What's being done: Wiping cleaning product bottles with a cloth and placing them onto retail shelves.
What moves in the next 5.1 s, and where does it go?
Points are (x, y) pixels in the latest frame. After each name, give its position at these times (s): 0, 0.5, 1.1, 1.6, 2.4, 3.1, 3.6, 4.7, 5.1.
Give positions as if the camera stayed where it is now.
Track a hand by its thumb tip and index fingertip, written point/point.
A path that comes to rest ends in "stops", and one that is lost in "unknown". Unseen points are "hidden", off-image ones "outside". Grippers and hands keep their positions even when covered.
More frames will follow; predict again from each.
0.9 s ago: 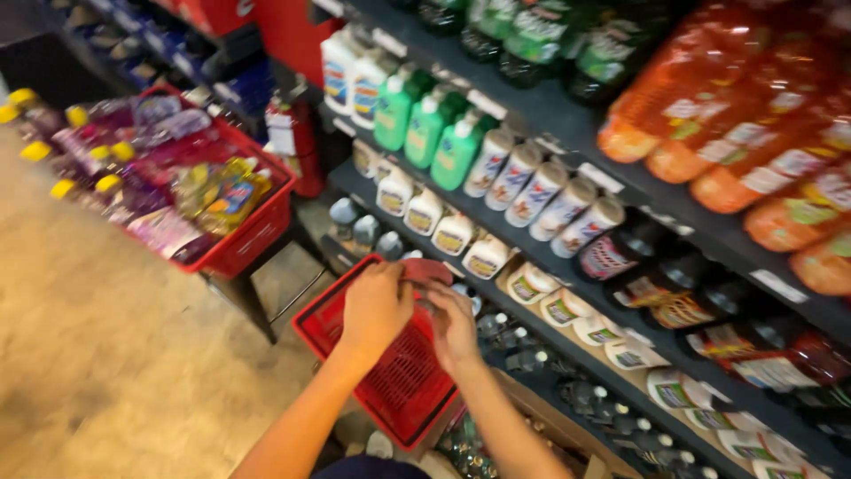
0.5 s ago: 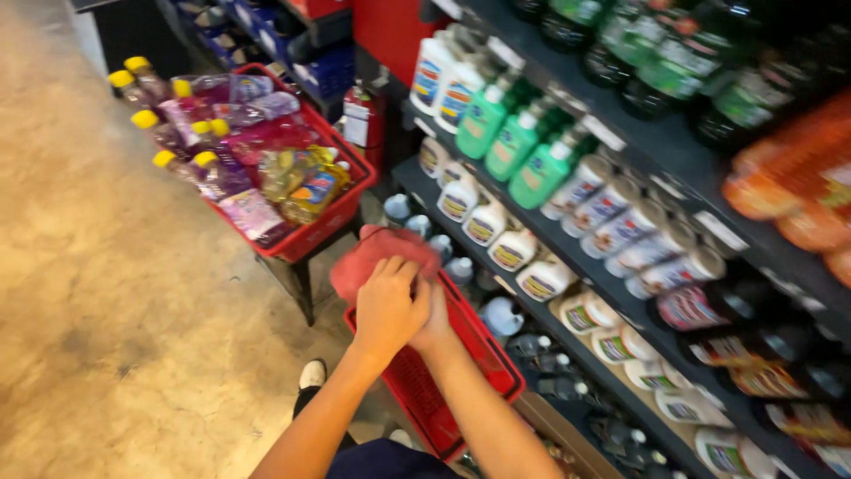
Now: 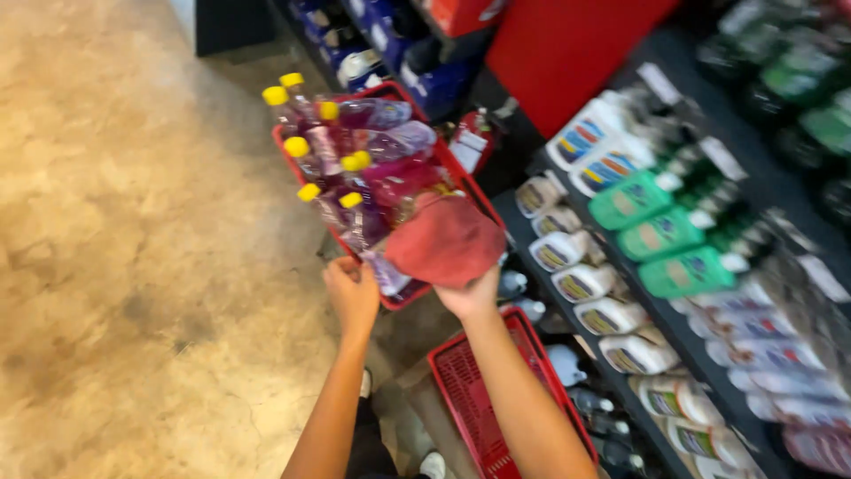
red cleaning cloth: (445, 241) (403, 216) (482, 272) outside outside outside outside (767, 437) outside
purple Fabuloso bottle with yellow cap: (376, 255) (358, 249) (470, 291) outside outside outside outside (762, 416) (778, 413)
left hand: (371, 268)/(360, 266) (369, 263)/(357, 271) (467, 341)/(461, 322) outside outside outside outside (699, 377)/(734, 375) (786, 411)/(777, 406)
right hand: (450, 242)/(425, 240) (398, 215)/(364, 219) (456, 277)/(527, 225) (728, 471)/outside outside outside outside (719, 437)/(740, 416) (746, 449)/(786, 462)

